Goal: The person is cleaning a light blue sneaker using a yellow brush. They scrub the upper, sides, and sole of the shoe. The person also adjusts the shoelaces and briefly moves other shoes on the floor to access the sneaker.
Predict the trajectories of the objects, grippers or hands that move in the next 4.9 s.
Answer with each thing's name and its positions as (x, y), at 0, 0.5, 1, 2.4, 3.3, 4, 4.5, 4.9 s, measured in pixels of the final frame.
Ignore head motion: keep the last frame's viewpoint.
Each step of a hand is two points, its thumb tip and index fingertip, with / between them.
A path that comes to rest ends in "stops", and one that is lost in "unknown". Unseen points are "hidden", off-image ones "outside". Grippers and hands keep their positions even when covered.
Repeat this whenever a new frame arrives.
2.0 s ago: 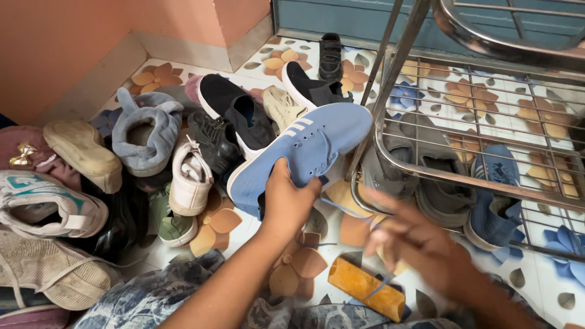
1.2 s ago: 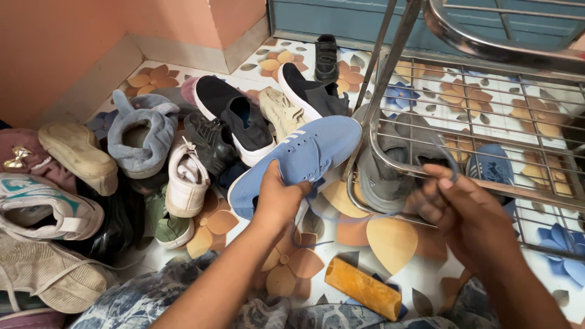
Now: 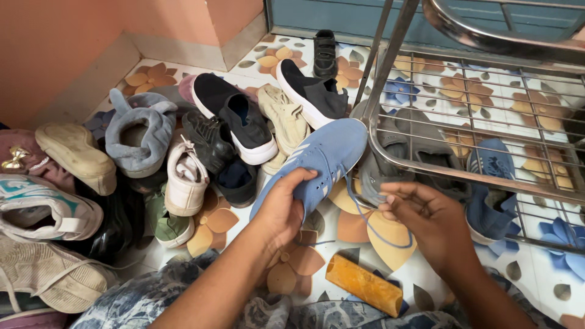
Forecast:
light blue sneaker with white stripes: (313, 166) (302, 168) (327, 197) (338, 213) (343, 214) (343, 213) (340, 214) (341, 208)
blue shoelace: (377, 230) (371, 235) (367, 223) (384, 252) (379, 242) (382, 241) (379, 241) (377, 237)
left hand: (312, 172)/(320, 167) (311, 181)/(304, 177) (340, 211)/(329, 206) (348, 224)/(351, 214) (336, 201)/(349, 202) (350, 205)/(341, 204) (358, 219)/(339, 215) (356, 217)/(348, 218)
right hand: (394, 202)/(386, 190) (398, 195)/(389, 185) (393, 199)/(394, 186) (390, 204)/(392, 190) (403, 193)/(386, 189) stops

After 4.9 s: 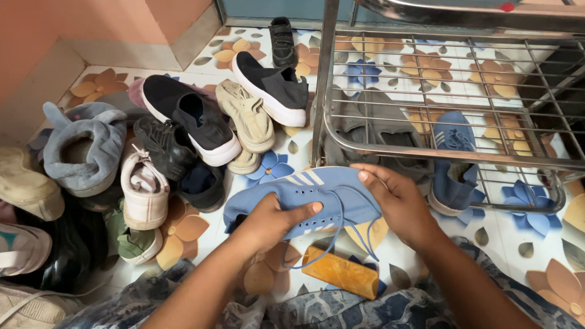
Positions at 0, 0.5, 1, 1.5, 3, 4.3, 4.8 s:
light blue sneaker with white stripes: (303, 201) (303, 200) (303, 196) (300, 191) (295, 209) (295, 215) (294, 214)
left hand: (317, 208)/(313, 210) (288, 199)/(283, 197) (275, 207)/(270, 201) (283, 202)/(289, 205) (297, 217)/(304, 210) (286, 211)/(300, 211) (300, 214)/(310, 210)
right hand: (363, 177)/(349, 172) (362, 174)/(349, 170) (366, 171)/(351, 165) (369, 173)/(353, 165) (359, 177)/(345, 169) (352, 182)/(338, 176) (352, 182)/(339, 175)

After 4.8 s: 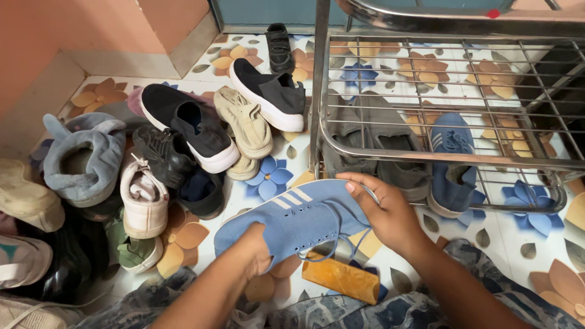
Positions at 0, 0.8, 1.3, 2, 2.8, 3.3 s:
blue shoelace: (336, 236) (341, 236) (340, 238) (339, 237) (339, 237) (319, 234)
left hand: (299, 219)/(309, 216) (311, 213)/(320, 211) (308, 225)/(314, 225) (308, 226)/(314, 225) (307, 224)/(312, 221) (304, 211)/(313, 208)
right hand: (350, 187)/(337, 180) (346, 186)/(335, 179) (344, 189)/(336, 182) (344, 189)/(336, 182) (343, 188)/(337, 180) (319, 227)/(316, 216)

